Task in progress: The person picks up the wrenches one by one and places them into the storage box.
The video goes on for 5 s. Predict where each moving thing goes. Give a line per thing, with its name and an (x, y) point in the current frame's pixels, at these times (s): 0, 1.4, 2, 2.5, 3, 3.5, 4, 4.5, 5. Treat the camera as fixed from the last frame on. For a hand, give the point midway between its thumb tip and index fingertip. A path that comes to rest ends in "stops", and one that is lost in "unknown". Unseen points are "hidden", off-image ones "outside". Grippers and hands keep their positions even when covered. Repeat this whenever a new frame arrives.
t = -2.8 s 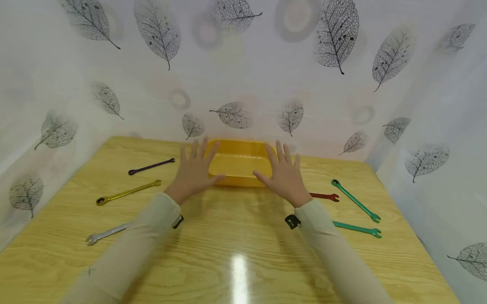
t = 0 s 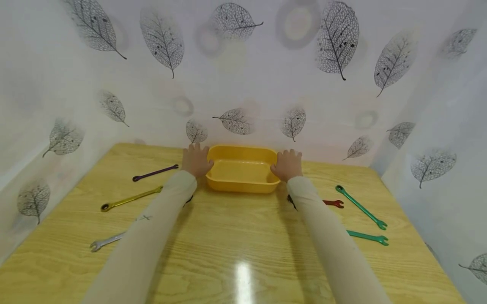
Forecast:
yellow plastic storage box: (243, 169) (242, 175) (242, 181) (243, 186) (243, 192) (242, 195) (242, 199) (241, 201) (241, 205)
left hand: (208, 155) (208, 161) (208, 166) (207, 173) (206, 177) (205, 182) (204, 185) (204, 187) (202, 190)
right hand: (277, 161) (277, 167) (277, 173) (278, 179) (278, 184) (279, 188) (279, 193) (280, 196) (280, 198)

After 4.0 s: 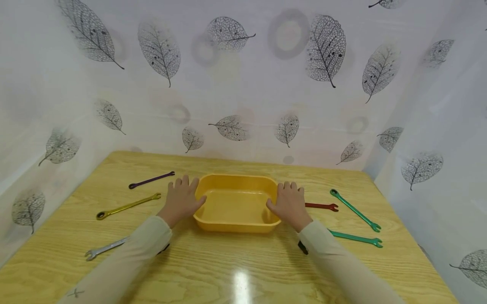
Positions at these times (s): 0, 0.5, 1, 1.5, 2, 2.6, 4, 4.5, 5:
yellow plastic storage box: (237, 203) (237, 205) (237, 209) (236, 212) (237, 216) stops
left hand: (200, 190) (200, 192) (198, 196) (198, 198) (197, 201) (201, 187) stops
right hand: (274, 197) (275, 200) (275, 202) (276, 205) (277, 208) (278, 208) (277, 208) (288, 203) (309, 205)

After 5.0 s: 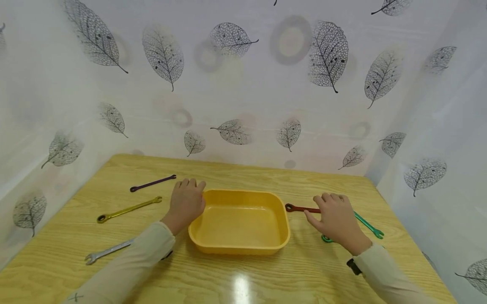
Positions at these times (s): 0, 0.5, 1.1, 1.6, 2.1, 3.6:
right hand: (312, 209) (326, 217) (337, 226) (344, 232) (346, 238) (358, 250)

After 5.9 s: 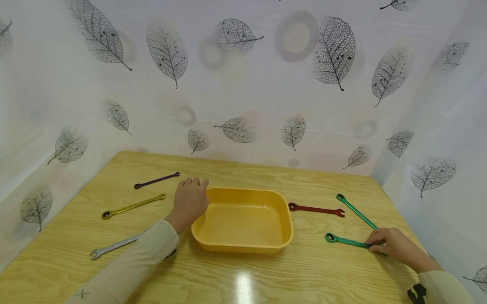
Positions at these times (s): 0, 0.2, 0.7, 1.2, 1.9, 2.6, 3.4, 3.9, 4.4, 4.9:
green ratchet wrench: (356, 243) (356, 243) (356, 244) (356, 243) (355, 242) (357, 239) (357, 238) (361, 232) (365, 223) (365, 214)
right hand: (367, 250) (368, 250) (368, 251) (369, 251) (367, 249) (370, 245) (371, 243) (374, 237) (378, 229) (380, 220)

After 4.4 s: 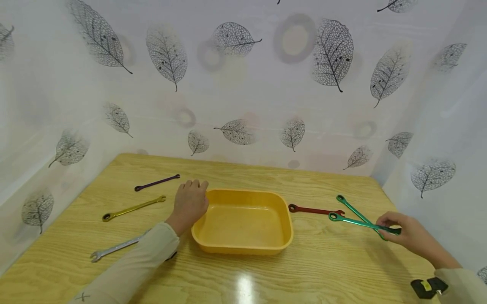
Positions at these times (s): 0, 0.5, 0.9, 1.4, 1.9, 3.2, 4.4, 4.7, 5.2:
green ratchet wrench: (364, 224) (365, 215) (362, 206) (356, 199) (344, 195) (303, 190) (281, 189) (279, 188) (273, 189)
right hand: (378, 230) (380, 221) (377, 212) (370, 205) (358, 201) (317, 196) (295, 193) (294, 193) (288, 194)

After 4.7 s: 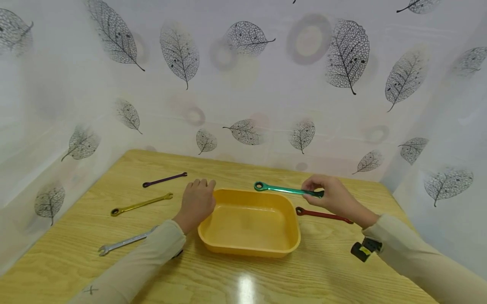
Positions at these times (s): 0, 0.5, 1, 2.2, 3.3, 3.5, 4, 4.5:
green ratchet wrench: (288, 190) (282, 191) (277, 193) (268, 194) (258, 197) (256, 197) (252, 198) (249, 199)
right hand: (303, 196) (297, 196) (291, 197) (282, 198) (272, 200) (270, 200) (267, 201) (263, 201)

